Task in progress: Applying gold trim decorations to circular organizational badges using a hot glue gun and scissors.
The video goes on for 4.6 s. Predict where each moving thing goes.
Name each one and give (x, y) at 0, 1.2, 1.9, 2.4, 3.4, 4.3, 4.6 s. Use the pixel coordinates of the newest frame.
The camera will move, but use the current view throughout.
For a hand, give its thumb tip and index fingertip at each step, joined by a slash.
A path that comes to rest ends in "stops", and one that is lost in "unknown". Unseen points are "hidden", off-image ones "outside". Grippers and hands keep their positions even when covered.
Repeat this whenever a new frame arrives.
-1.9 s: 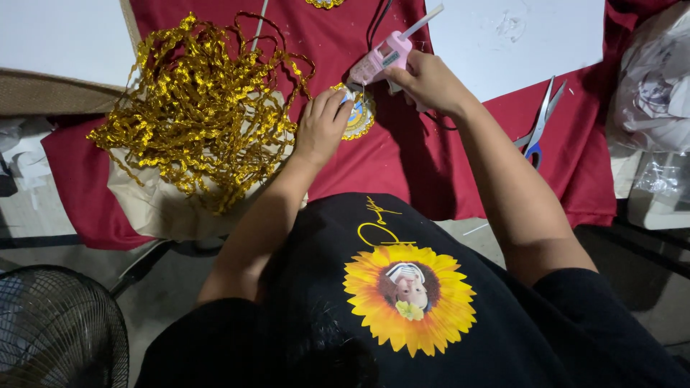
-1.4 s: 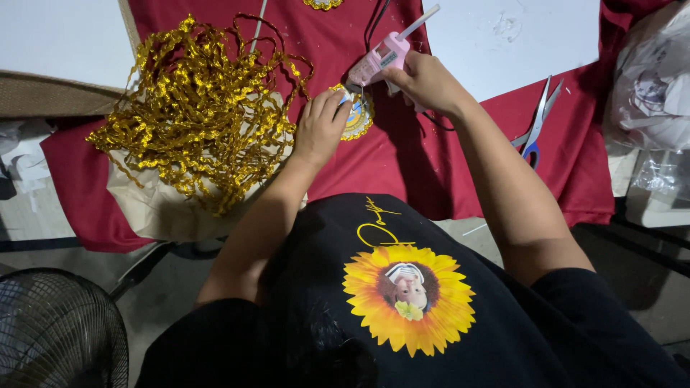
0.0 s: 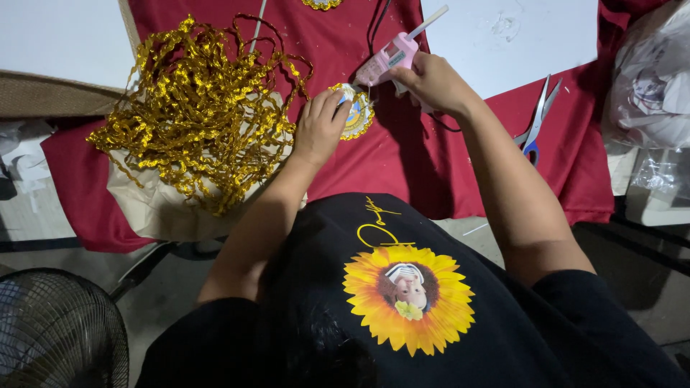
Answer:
pink hot glue gun: (395, 56) (419, 61) (505, 59) (506, 73) stops
left hand: (341, 115)/(347, 100) (341, 114)/(347, 101) (346, 100)/(342, 97) (346, 90)/(343, 87) (342, 87)/(336, 85) (338, 85)/(338, 85) (336, 84)/(338, 86)
right hand: (394, 70)/(402, 81) (421, 71)/(422, 90) (518, 76)/(520, 86) (368, 120)/(367, 101) (369, 122)/(363, 96) (366, 107)/(369, 104) (355, 117)/(356, 106)

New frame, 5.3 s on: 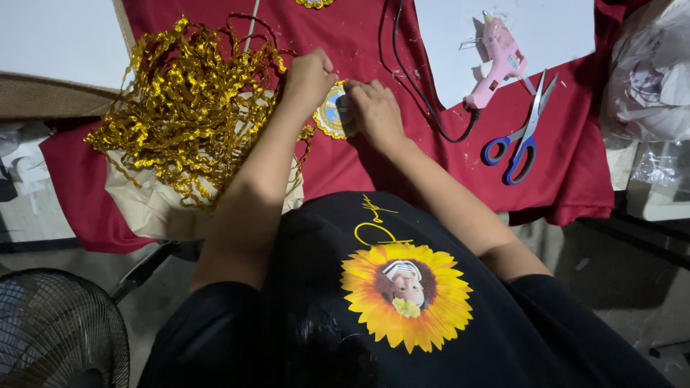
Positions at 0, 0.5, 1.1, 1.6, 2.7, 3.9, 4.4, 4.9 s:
round blue badge with gold edging: (339, 111) (339, 111) (339, 110) (339, 108) (338, 108) (342, 104) (346, 103) (355, 113)
left hand: (335, 75)/(328, 68) (326, 81)/(326, 76) (325, 81)/(327, 79) (327, 87)/(329, 85) (328, 87)/(329, 83) (328, 91)/(338, 77) (332, 88)/(317, 69) (342, 101)/(335, 76)
right hand: (355, 104)/(349, 89) (354, 102)/(349, 88) (353, 104)/(349, 88) (353, 93)/(353, 84) (354, 90)/(357, 89) (405, 105)/(405, 108) (392, 107)/(399, 112) (402, 92)/(407, 92)

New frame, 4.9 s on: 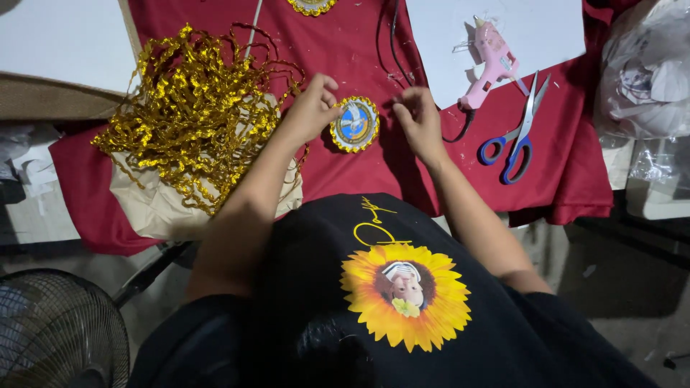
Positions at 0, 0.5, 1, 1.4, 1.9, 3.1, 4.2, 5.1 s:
round blue badge with gold edging: (354, 123) (358, 136) (360, 140) (370, 144) (374, 144) (366, 145) (347, 138) (347, 138)
left hand: (341, 111)/(334, 88) (348, 125)/(346, 92) (358, 105)/(358, 83) (306, 35)/(308, 34) (366, 82)/(356, 78) (335, 39)/(327, 55) (373, 69)/(394, 71) (374, 59)/(381, 56)
right hand: (399, 102)/(404, 103) (371, 116)/(372, 91) (370, 116)/(372, 93) (383, 121)/(388, 99) (387, 125)/(392, 102) (383, 122)/(387, 100) (424, 60)/(417, 65) (432, 52)/(408, 68)

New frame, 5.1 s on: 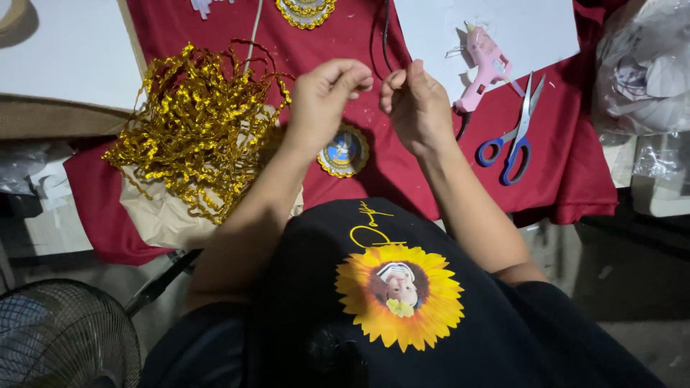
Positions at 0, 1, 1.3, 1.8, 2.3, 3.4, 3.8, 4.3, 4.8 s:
round blue badge with gold edging: (343, 151) (343, 151) (343, 151) (343, 151) (343, 149) (362, 147) (366, 138) (361, 139) (373, 141)
left hand: (362, 75)/(368, 72) (359, 37)/(363, 30) (377, 46)/(389, 39) (333, 81)/(322, 72) (337, 163)/(330, 150) (347, 114)/(353, 96) (363, 129)/(360, 114) (367, 125)/(358, 118) (381, 127)/(367, 121)
right hand: (417, 65)/(396, 81) (434, 85)/(422, 103) (393, 53)/(399, 37) (476, 56)/(471, 65) (366, 142)/(372, 130) (377, 126)/(376, 128) (378, 121)/(379, 118) (387, 125)/(387, 114) (398, 131)/(396, 124)

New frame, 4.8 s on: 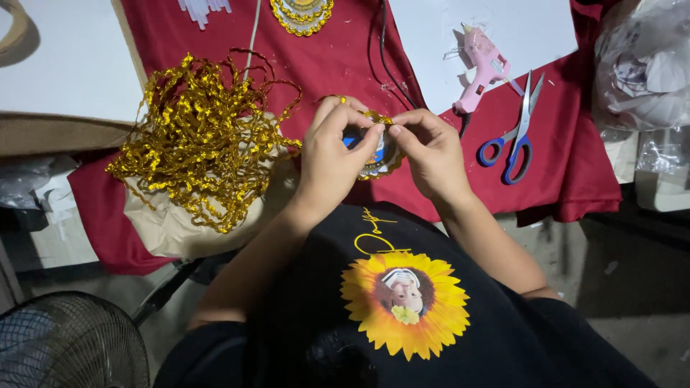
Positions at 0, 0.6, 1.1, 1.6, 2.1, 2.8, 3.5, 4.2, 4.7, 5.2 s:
round blue badge with gold edging: (370, 145) (375, 141) (376, 140) (370, 144) (365, 149) (372, 147) (376, 92) (369, 105) (367, 137) (395, 144)
left hand: (378, 128)/(364, 123) (378, 120)/(363, 114) (379, 128)/(366, 123) (379, 129)/(365, 125) (379, 135)/(365, 129) (377, 131)/(364, 124) (385, 138)/(372, 121) (383, 147)/(390, 126) (348, 112)/(342, 61) (267, 78)/(279, 84)
right hand: (396, 131)/(394, 124) (415, 122)/(392, 126) (450, 107)/(444, 130) (405, 136)/(396, 135) (398, 141)/(393, 144) (439, 113)/(437, 133) (380, 132)/(386, 112) (395, 133)/(399, 113) (397, 132)/(394, 131) (416, 127)/(411, 127)

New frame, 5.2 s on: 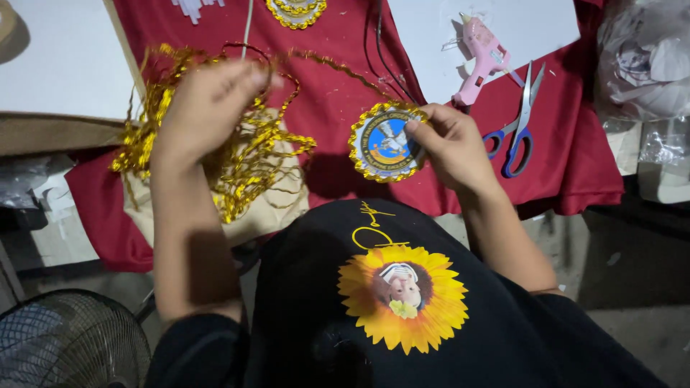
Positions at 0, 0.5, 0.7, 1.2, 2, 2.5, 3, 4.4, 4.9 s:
round blue badge with gold edging: (389, 142) (389, 134) (422, 121) (434, 113) (418, 124) (383, 147) (362, 175) (344, 116) (348, 110)
tangled bundle of gold trim: (205, 135) (262, 91) (252, 92) (190, 124) (208, 128) (200, 130) (190, 136) stops
left hand: (261, 78)/(273, 83) (286, 115)/(215, 48) (248, 139)/(229, 106) (199, 161)/(115, 93) (147, 129)/(141, 127) (246, 135)/(240, 123) (358, 160)/(365, 132) (364, 128)/(354, 120) (367, 143)/(362, 134)
right hand: (412, 124)/(408, 124) (412, 119)/(406, 118) (447, 107)/(438, 100) (458, 95)/(447, 87) (439, 107)/(433, 104) (408, 133)/(403, 129) (393, 121)/(380, 125) (371, 142)/(381, 109) (381, 140)/(396, 110)

